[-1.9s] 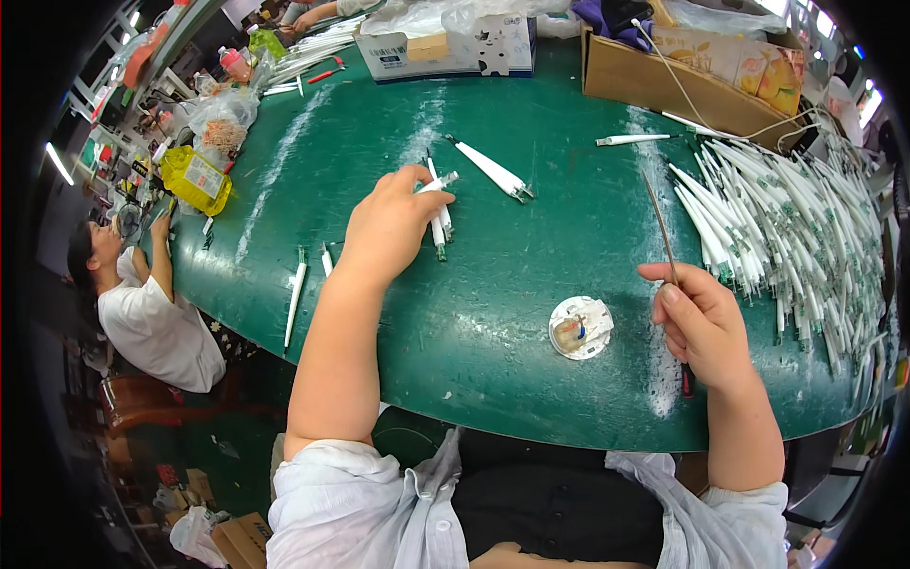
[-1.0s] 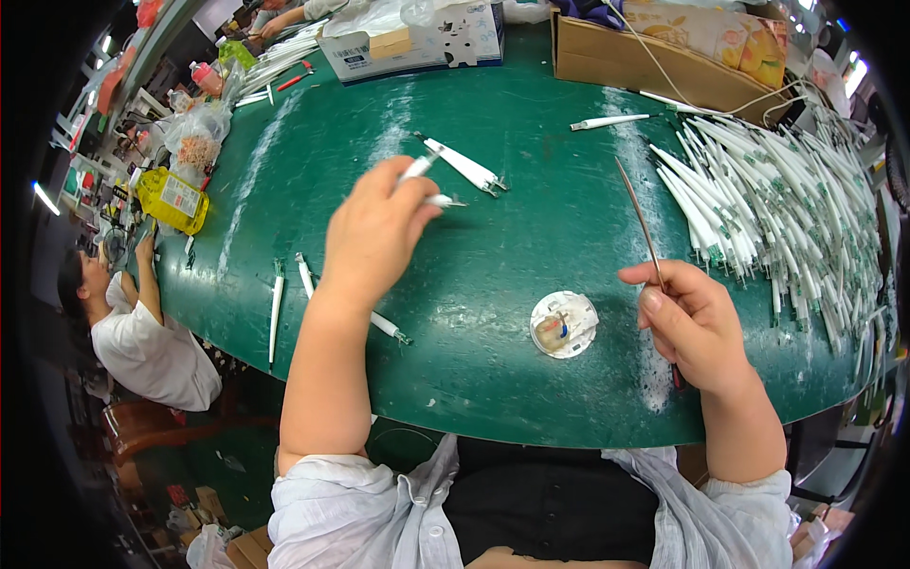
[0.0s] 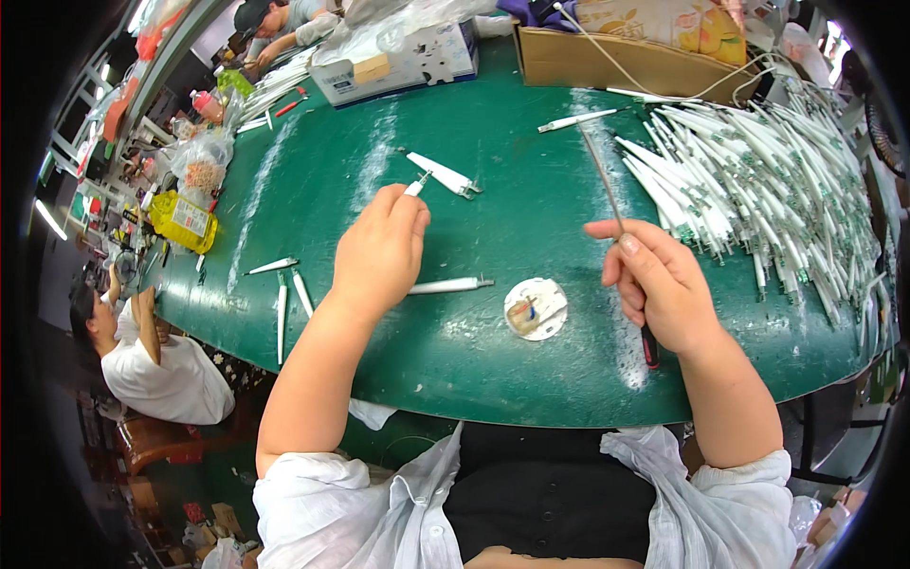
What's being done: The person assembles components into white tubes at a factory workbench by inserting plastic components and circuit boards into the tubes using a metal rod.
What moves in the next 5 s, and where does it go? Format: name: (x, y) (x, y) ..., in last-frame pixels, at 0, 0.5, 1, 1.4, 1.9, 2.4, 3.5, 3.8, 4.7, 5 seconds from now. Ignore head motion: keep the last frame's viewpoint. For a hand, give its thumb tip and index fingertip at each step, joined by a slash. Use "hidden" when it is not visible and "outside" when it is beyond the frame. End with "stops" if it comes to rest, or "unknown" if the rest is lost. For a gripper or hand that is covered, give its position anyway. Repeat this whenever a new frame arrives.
metal rod with red and black handle: (623, 239) (622, 231) (622, 238) (641, 263) (598, 262) (592, 318) (582, 501) (582, 502) (558, 506) (565, 493)
white tube with green circuit board: (411, 191) (431, 271) (276, 306) (275, 250) (350, 261) (396, 381) (493, 478) (494, 484) (479, 461) (473, 470)
white tube with green circuit board: (274, 266) (274, 266) (274, 266) (284, 240) (237, 267) stops
white tube with green circuit board: (282, 319) (282, 319) (281, 302) (279, 249) (231, 280) (231, 280) hidden hidden hidden hidden
white tube with green circuit board: (303, 296) (303, 296) (291, 292) (294, 248) (253, 261) stops
left hand: (413, 220)/(416, 215) (445, 285)/(440, 244) (290, 317)/(270, 297) (274, 261)/(265, 244) (355, 264)/(339, 261) (406, 384)/(403, 355) (507, 483)/(510, 462) (501, 484)/(497, 468) (490, 474)/(513, 444) (482, 480)/(490, 442)
right hand: (624, 242)/(594, 230) (621, 247)/(594, 232) (616, 254)/(597, 238) (624, 249)/(607, 241) (591, 274)/(574, 270) (584, 336)/(559, 299) (597, 514)/(548, 495) (599, 518)/(546, 498) (567, 507)/(526, 492) (581, 504)/(534, 484)

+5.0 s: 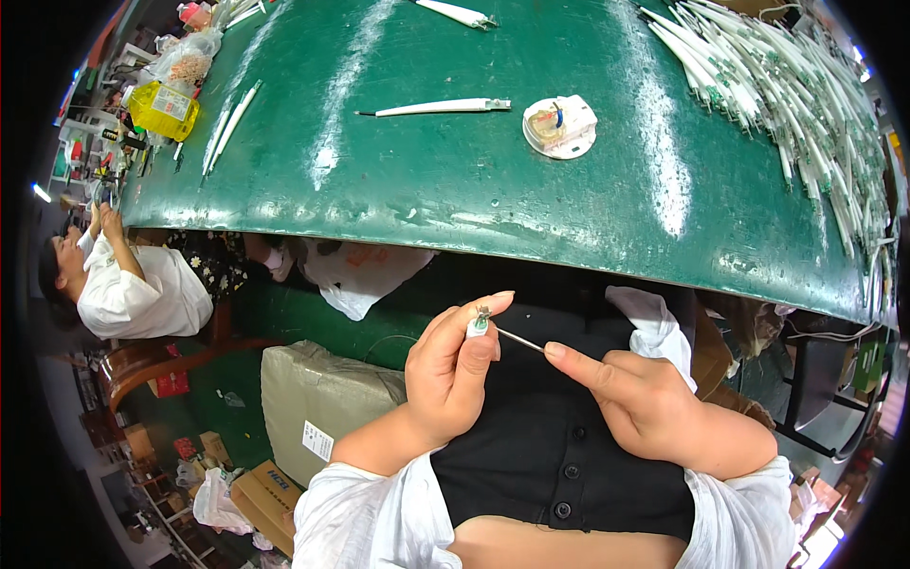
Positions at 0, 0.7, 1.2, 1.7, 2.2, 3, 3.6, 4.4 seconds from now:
metal rod with red and black handle: (590, 370) (606, 383) (596, 385) (594, 370) (607, 352) (607, 371) (582, 369) (569, 372)
white tube with green circuit board: (476, 329) (496, 353) (496, 356) (504, 343) (502, 320) (420, 309) (469, 345) (469, 337)
left hand: (489, 339)/(498, 293) (505, 358)/(505, 342) (514, 362)/(510, 347) (506, 361)/(549, 339) (512, 333)/(540, 306) (423, 317)/(454, 304) (486, 351)/(485, 326) (486, 345)/(493, 310)
right hand: (605, 391)/(557, 348) (622, 409)/(564, 373) (603, 407)/(553, 374) (587, 385)/(551, 356) (599, 368)/(563, 341) (611, 387)/(563, 363) (596, 389)/(538, 362) (577, 389)/(521, 350)

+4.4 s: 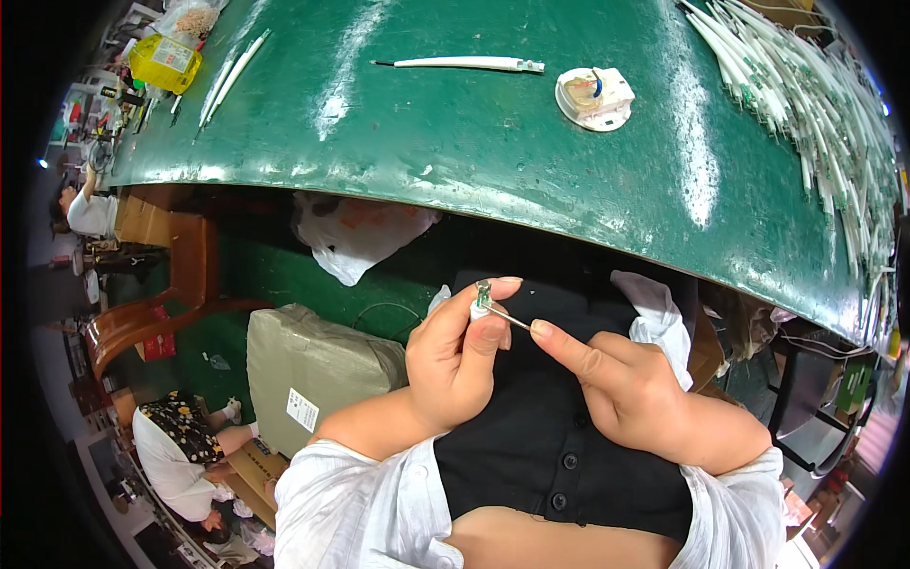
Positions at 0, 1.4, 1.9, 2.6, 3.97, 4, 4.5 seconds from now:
metal rod with red and black handle: (583, 354) (614, 367) (598, 350) (607, 353) (641, 384) (642, 385) (627, 397)
white tube with green circuit board: (479, 309) (497, 331) (478, 305) (493, 314) (522, 371) (522, 373) (526, 389)
left hand: (498, 319)/(507, 281) (506, 339)/(506, 316) (496, 312)/(499, 282) (499, 321)/(516, 295) (534, 383)/(531, 360) (534, 385)/(531, 362) (540, 402)/(536, 379)
right hand: (586, 373)/(537, 327) (613, 386)/(563, 351) (593, 365)/(546, 327) (615, 372)/(572, 338) (638, 391)/(593, 376) (637, 393)/(592, 378) (631, 405)/(587, 394)

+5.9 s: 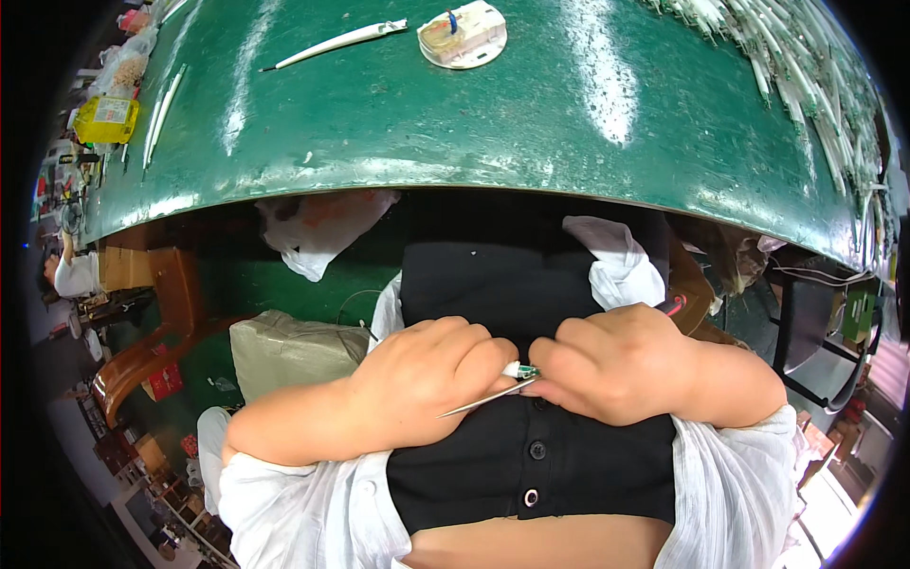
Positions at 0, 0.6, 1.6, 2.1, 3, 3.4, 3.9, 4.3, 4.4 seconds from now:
metal rod with red and black handle: (562, 367) (574, 405) (587, 396) (600, 282) (601, 317) (605, 312) (578, 321) (633, 268) (640, 271)
white tube with green circuit board: (508, 370) (533, 404) (526, 394) (504, 340) (497, 335) (508, 334) (509, 337) (501, 341) (497, 334)
left hand: (507, 383)/(505, 354) (533, 415)/(535, 377) (546, 407)/(528, 363) (508, 360)/(512, 321) (511, 348)/(499, 317) (510, 344)/(504, 318) (518, 359)/(506, 333) (503, 348)/(504, 336) (501, 342)/(501, 332)
right hand: (543, 380)/(547, 348) (550, 418)/(581, 399) (566, 407)/(592, 394) (571, 334)/(587, 303) (541, 332)/(547, 316) (546, 332)/(558, 320) (548, 320)/(557, 301) (606, 278)/(609, 282) (613, 277)/(615, 287)

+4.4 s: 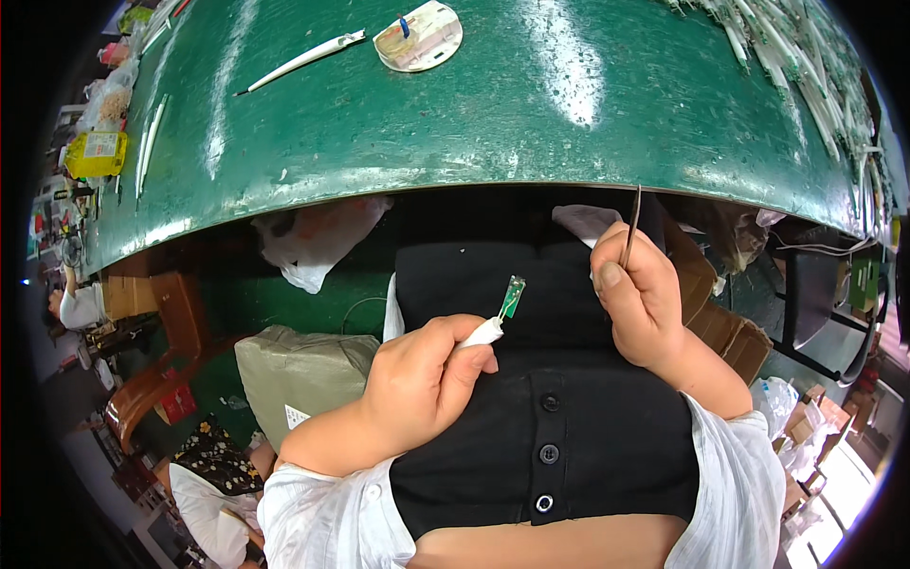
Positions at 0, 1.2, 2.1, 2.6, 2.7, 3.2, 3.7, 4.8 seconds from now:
metal rod with red and black handle: (626, 259) (615, 262) (623, 251) (604, 304) (601, 301) (575, 328) (550, 340) (547, 338)
white tube with green circuit board: (481, 334) (456, 326) (454, 329) (456, 321) (460, 323) (463, 338) (446, 311) (447, 323)
left hand: (484, 341)/(485, 332) (447, 335)/(473, 322) (468, 337)/(463, 313) (462, 329)/(459, 298) (463, 331)/(462, 296) (473, 344)/(483, 323) (457, 324)/(481, 308) (460, 330)/(470, 300)
right hand: (597, 267)/(601, 278) (566, 258)/(578, 257) (578, 253)/(585, 216) (592, 311)/(579, 280) (590, 312)/(578, 281) (569, 342)/(554, 318) (544, 345)/(529, 329) (534, 342)/(522, 330)

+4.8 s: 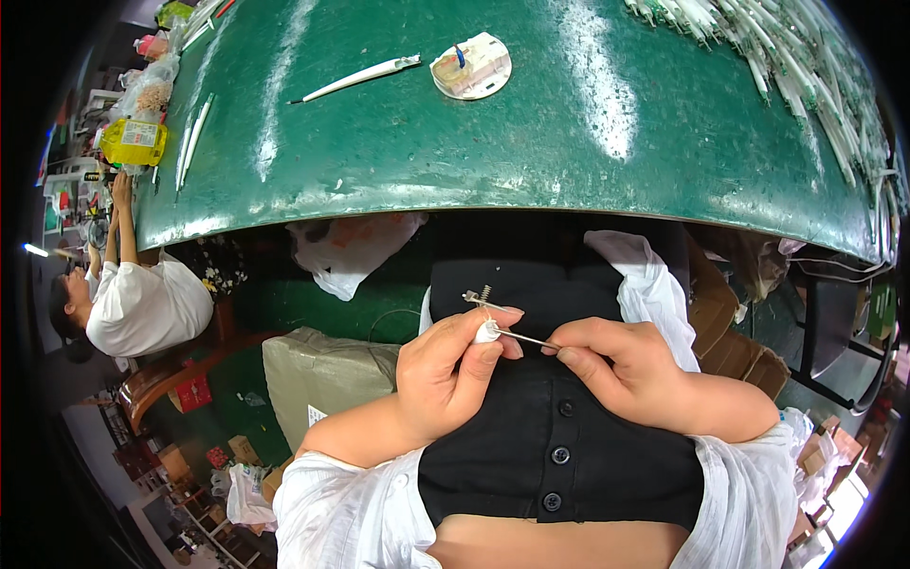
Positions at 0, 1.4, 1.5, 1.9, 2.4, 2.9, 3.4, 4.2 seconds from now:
metal rod with red and black handle: (576, 351) (589, 347) (595, 347) (664, 331) (645, 341) (654, 378) (626, 384) (579, 389)
white tube with green circuit board: (486, 333) (494, 353) (494, 346) (512, 344) (511, 347) (503, 337) (528, 358) (513, 366)
left hand: (498, 339)/(508, 312) (510, 361)/(522, 332) (511, 356)/(521, 330) (527, 352)/(523, 321) (532, 357)/(532, 328) (524, 349)/(518, 315) (533, 361)/(522, 344) (501, 356)/(503, 351)
right hand: (564, 354)/(554, 342) (582, 357)/(573, 341) (584, 356)/(579, 342) (599, 340)/(597, 292) (570, 348)/(565, 324) (575, 332)/(578, 312) (568, 361)/(568, 347) (554, 381)/(546, 357)

